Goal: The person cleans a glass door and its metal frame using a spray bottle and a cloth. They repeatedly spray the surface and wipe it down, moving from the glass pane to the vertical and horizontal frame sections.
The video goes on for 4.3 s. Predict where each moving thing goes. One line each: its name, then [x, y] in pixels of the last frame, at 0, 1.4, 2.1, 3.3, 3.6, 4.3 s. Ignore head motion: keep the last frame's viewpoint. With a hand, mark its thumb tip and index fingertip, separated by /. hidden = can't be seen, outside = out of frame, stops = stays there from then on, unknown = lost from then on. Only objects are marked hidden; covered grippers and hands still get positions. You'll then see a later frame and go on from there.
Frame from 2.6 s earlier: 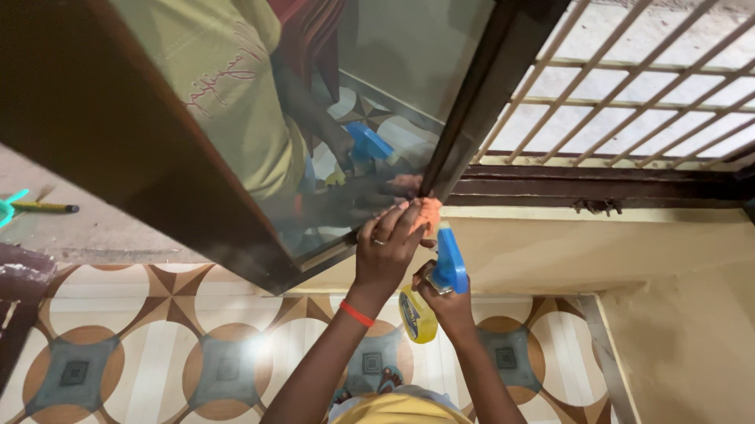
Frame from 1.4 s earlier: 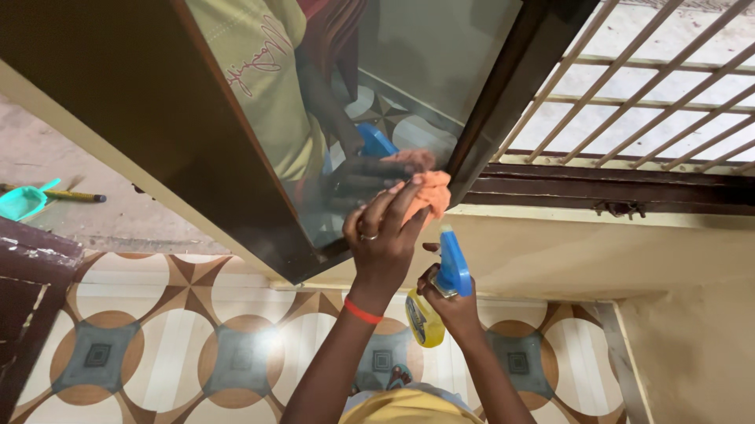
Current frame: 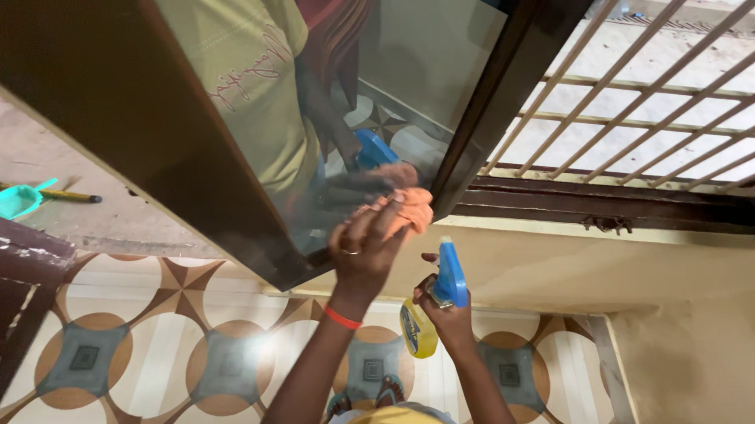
orange cloth: [405, 211] [359, 237] [352, 237] [387, 232] [379, 211] [422, 185]
yellow spray bottle with blue trigger head: [434, 302] [407, 305] [404, 309] [418, 312] [421, 313] [427, 312]
left hand: [404, 228]/[404, 221] [360, 254]/[361, 250] [350, 251]/[353, 250] [385, 243]/[388, 237] [373, 228]/[376, 222] [414, 206]/[418, 199]
right hand: [421, 295]/[426, 257] [388, 296]/[395, 260] [385, 300]/[394, 263] [398, 301]/[409, 265] [401, 301]/[409, 273] [408, 302]/[418, 265]

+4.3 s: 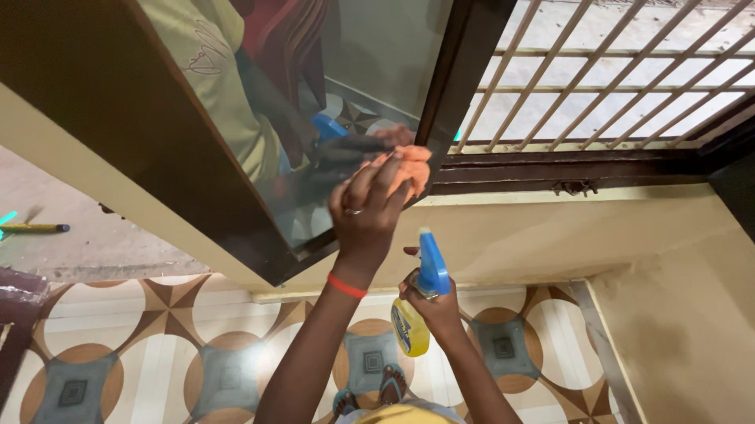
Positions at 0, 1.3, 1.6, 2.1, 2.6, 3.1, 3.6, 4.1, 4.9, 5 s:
orange cloth: [403, 172] [414, 193] [420, 168] [402, 186] [393, 207] [374, 209] [356, 202] [340, 219] [340, 207] [338, 214]
yellow spray bottle with blue trigger head: [421, 296] [426, 282] [420, 281] [415, 280] [411, 280] [403, 279] [398, 279] stops
left hand: [398, 193]/[401, 186] [409, 207]/[416, 198] [420, 182]/[416, 177] [402, 207]/[402, 201] [393, 222]/[396, 216] [376, 222]/[377, 219] [353, 217]/[355, 216] [342, 229]/[342, 234] [343, 217]/[340, 222] [344, 222]/[342, 227]
right hand: [402, 288]/[408, 252] [411, 270]/[423, 236] [405, 271]/[412, 245] [399, 271]/[406, 256] [396, 270]/[400, 270] [386, 272]/[393, 241] [379, 272]/[384, 248] [375, 272]/[383, 238] stops

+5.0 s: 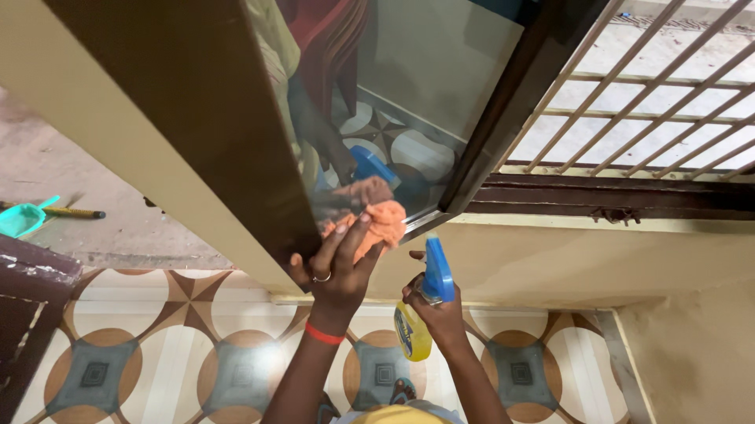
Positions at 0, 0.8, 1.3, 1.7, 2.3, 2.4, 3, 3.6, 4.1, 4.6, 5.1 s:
orange cloth: [374, 228] [376, 243] [401, 215] [387, 239] [405, 229] [407, 217] [420, 220] [423, 223] [449, 199] [444, 194] [435, 223]
yellow spray bottle with blue trigger head: [425, 300] [427, 302] [427, 301] [427, 302] [432, 301] [433, 302] [437, 302] stops
left hand: [380, 238]/[377, 243] [381, 256]/[380, 254] [400, 228]/[401, 230] [386, 253]/[387, 250] [401, 244]/[406, 238] [401, 234]/[405, 231] [414, 234]/[418, 229] [424, 232]/[422, 228] [443, 216]/[445, 208] [441, 215]/[438, 207] [425, 239]/[435, 224]
right hand: [406, 291]/[414, 255] [407, 292]/[413, 263] [406, 293]/[415, 257] [407, 295]/[414, 256] [412, 293]/[423, 260] [415, 295]/[423, 258] [416, 293]/[425, 258] [419, 289]/[428, 257] [423, 288]/[435, 256] stops

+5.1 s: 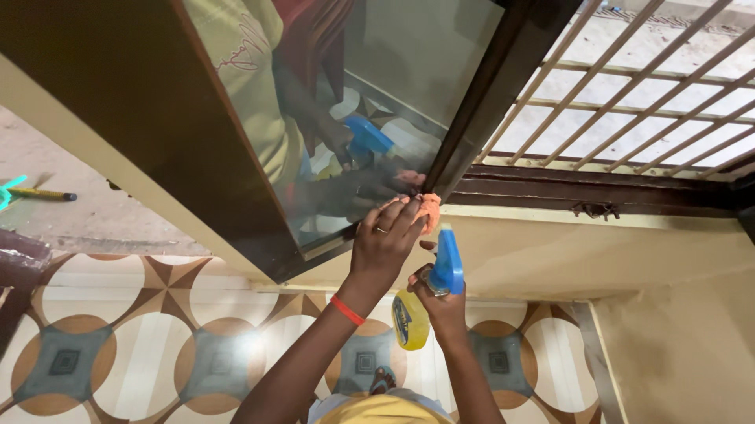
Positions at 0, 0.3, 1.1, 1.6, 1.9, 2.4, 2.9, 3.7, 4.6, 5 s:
orange cloth: [422, 212] [399, 198] [383, 203] [374, 224] [361, 224] [351, 225] [349, 238] [346, 231] [357, 240] [359, 219]
yellow spray bottle with blue trigger head: [428, 291] [424, 291] [414, 293] [413, 293] stops
left hand: [413, 229]/[422, 214] [392, 217]/[398, 209] [380, 219]/[381, 216] [373, 241]/[375, 234] [361, 236]/[361, 234] [350, 241]/[352, 240] [345, 248]/[349, 245] [342, 241]/[345, 243] [355, 250]/[359, 247] [347, 239]/[363, 231]
right hand: [410, 278]/[424, 244] [407, 282]/[418, 245] [394, 285]/[403, 251] [392, 283]/[399, 265] [392, 284]/[399, 254] [391, 284]/[399, 254] [389, 285]/[398, 251] [389, 287]/[394, 268] [388, 287]/[395, 255] [389, 289]/[394, 257]

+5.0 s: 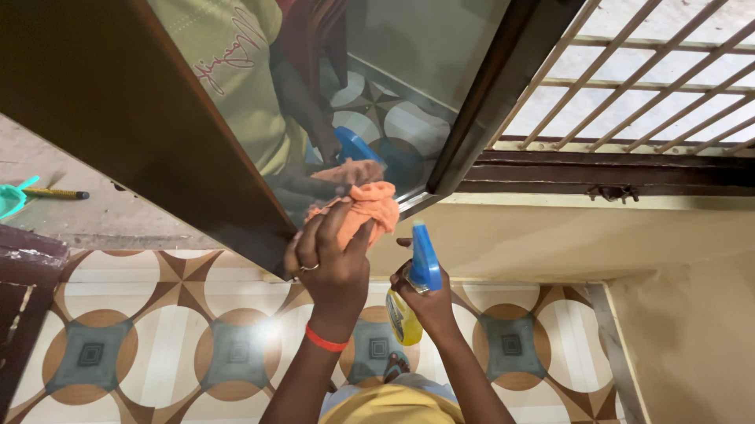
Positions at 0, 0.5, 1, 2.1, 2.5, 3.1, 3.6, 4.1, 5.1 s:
orange cloth: [363, 212] [376, 220] [378, 221] [398, 216] [397, 207] [410, 197] [416, 194] [411, 204] [351, 224]
left hand: [351, 233]/[368, 225] [364, 238]/[376, 230] [373, 236]/[380, 225] [394, 230]/[400, 220] [388, 225]/[394, 221] [409, 216]/[410, 213] [415, 213]/[413, 209] [411, 221]/[414, 212] [349, 239]/[351, 236]
right hand: [395, 282]/[399, 250] [396, 283]/[405, 248] [393, 283]/[402, 246] [397, 278]/[408, 245] [400, 281]/[409, 247] [403, 280]/[412, 247] [403, 277]/[414, 245] [409, 281]/[422, 242] [386, 281]/[395, 244]

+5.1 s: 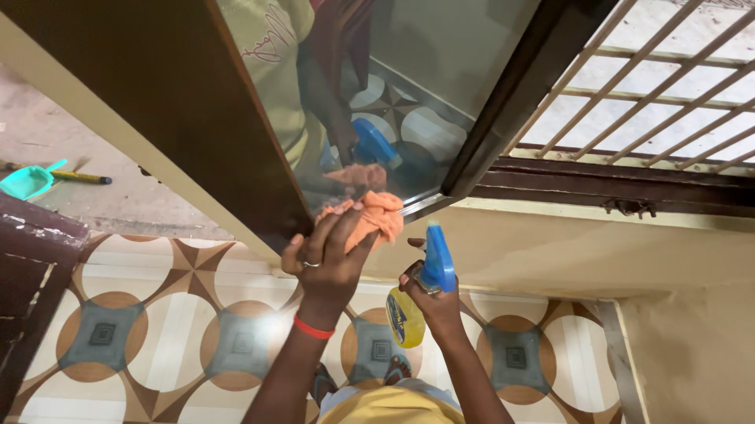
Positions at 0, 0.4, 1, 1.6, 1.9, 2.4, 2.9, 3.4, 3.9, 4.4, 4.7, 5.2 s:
orange cloth: [370, 219] [370, 231] [373, 243] [375, 232] [374, 224] [383, 233] [405, 215] [436, 185] [448, 180] [451, 201] [446, 176] [449, 195]
yellow spray bottle with blue trigger head: [422, 289] [420, 288] [425, 286] [429, 285] [429, 283] [429, 284] [431, 284] [438, 286] [438, 290] [446, 284] stops
left hand: [368, 234]/[370, 231] [366, 245]/[371, 243] [365, 255]/[369, 254] [364, 242]/[373, 242] [365, 233]/[370, 234] [383, 243]/[388, 232] [401, 226]/[407, 214] [426, 203]/[434, 192] [436, 200]/[443, 191] [446, 219]/[451, 204] [436, 196]/[442, 186] [441, 213]/[449, 202]
right hand: [401, 278]/[412, 242] [401, 276]/[411, 243] [404, 276]/[416, 242] [407, 274]/[420, 243] [409, 274]/[419, 240] [408, 275]/[422, 239] [412, 275]/[425, 241] [418, 275]/[430, 243] [417, 279]/[431, 246] [429, 275]/[442, 245] [428, 274]/[441, 239] [425, 272]/[435, 245]

